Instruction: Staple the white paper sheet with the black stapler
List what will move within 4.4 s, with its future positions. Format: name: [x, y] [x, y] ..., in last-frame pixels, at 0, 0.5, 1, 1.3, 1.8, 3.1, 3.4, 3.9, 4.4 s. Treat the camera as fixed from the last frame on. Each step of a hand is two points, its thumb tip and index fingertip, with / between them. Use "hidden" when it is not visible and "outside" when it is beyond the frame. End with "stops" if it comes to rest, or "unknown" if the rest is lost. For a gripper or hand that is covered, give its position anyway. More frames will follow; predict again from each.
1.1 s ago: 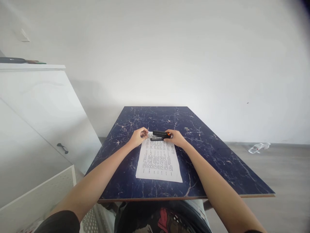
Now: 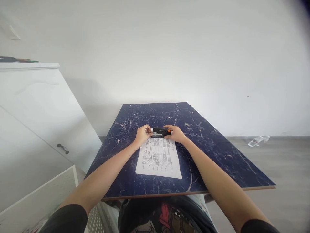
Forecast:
black stapler: [161, 133] [161, 133] [161, 133] [178, 127] [209, 135] [211, 137] stops
white printed paper sheet: [158, 155] [160, 155] [160, 155] [161, 151] [158, 148] stops
left hand: [154, 134]/[150, 132] [153, 134]/[151, 132] [150, 136]/[152, 133] [149, 136]/[152, 133] [148, 134]/[149, 132] [153, 138]/[152, 140] stops
right hand: [165, 138]/[163, 128] [162, 137]/[162, 130] [162, 134]/[160, 129] [180, 128]/[178, 124] [210, 135]/[208, 131] [159, 137]/[164, 140] [159, 138]/[164, 140] [162, 137]/[168, 139] [181, 124]/[185, 127]

